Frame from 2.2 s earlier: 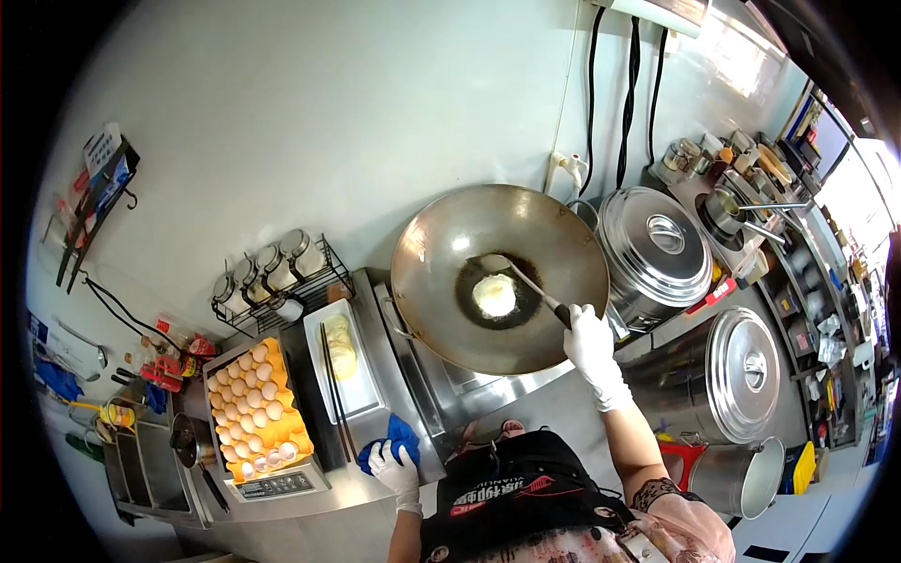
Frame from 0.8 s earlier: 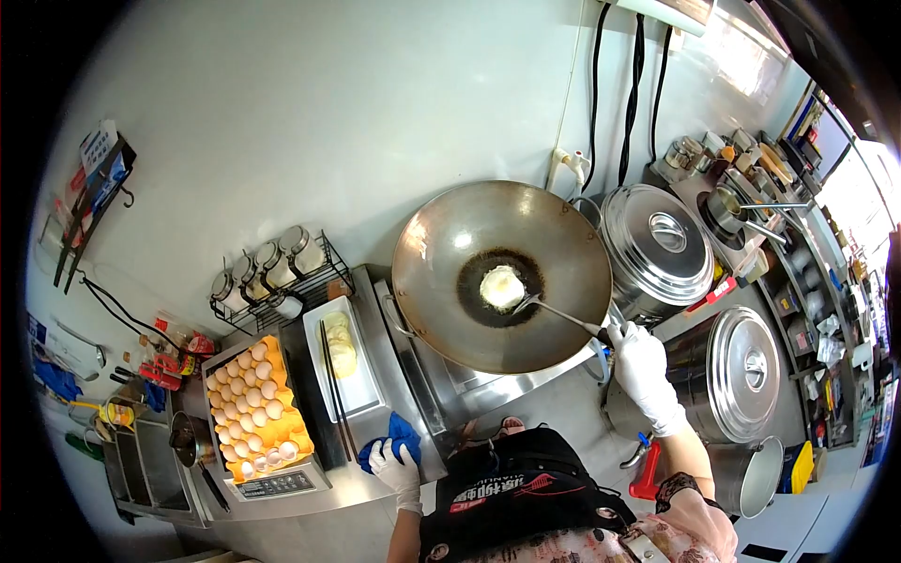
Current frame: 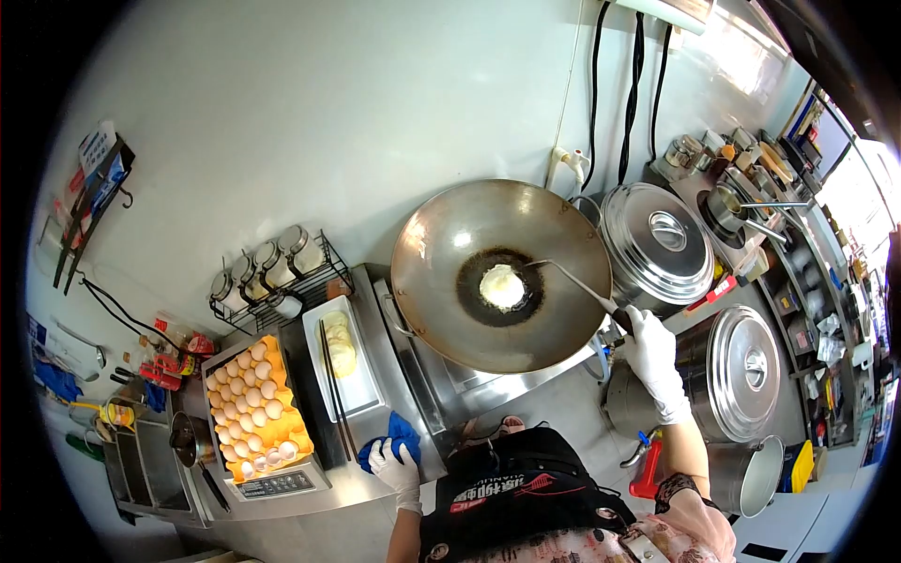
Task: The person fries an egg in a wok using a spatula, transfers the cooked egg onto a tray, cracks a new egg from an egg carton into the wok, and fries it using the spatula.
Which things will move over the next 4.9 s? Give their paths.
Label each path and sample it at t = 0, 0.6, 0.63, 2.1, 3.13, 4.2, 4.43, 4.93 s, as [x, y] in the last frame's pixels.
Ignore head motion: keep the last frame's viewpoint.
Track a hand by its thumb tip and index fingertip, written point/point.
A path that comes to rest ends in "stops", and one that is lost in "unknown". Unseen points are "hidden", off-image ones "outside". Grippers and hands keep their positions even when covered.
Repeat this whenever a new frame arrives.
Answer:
metal spatula with dark handle: [576, 280] [547, 271] [547, 271] [568, 268] [522, 265] [552, 265] stops
right hand: [624, 330]/[631, 306] [590, 315]/[592, 301] [590, 314]/[592, 302] [606, 310]/[607, 298] [565, 278]/[562, 284] [595, 306]/[590, 296] stops

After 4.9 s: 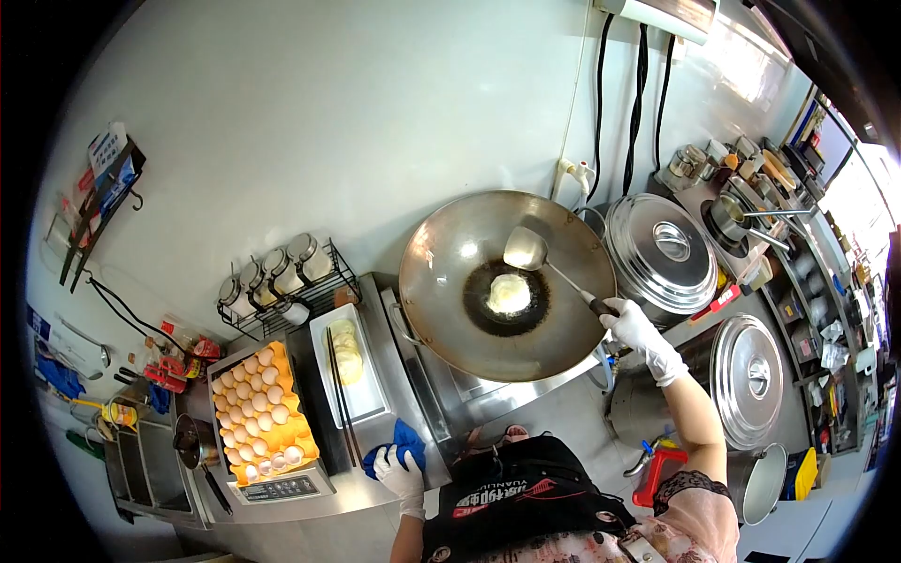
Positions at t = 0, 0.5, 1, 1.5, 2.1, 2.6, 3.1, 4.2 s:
metal spatula with dark handle: [562, 274] [562, 276] [568, 276] [539, 287] [538, 278] [567, 272] [563, 286] [549, 293]
right hand: [605, 316]/[600, 309] [604, 315]/[599, 306] [600, 302]/[602, 309] [577, 301]/[574, 306] [585, 299]/[581, 305] [610, 312]/[605, 307] [589, 314]/[590, 320] [584, 322]/[583, 328]

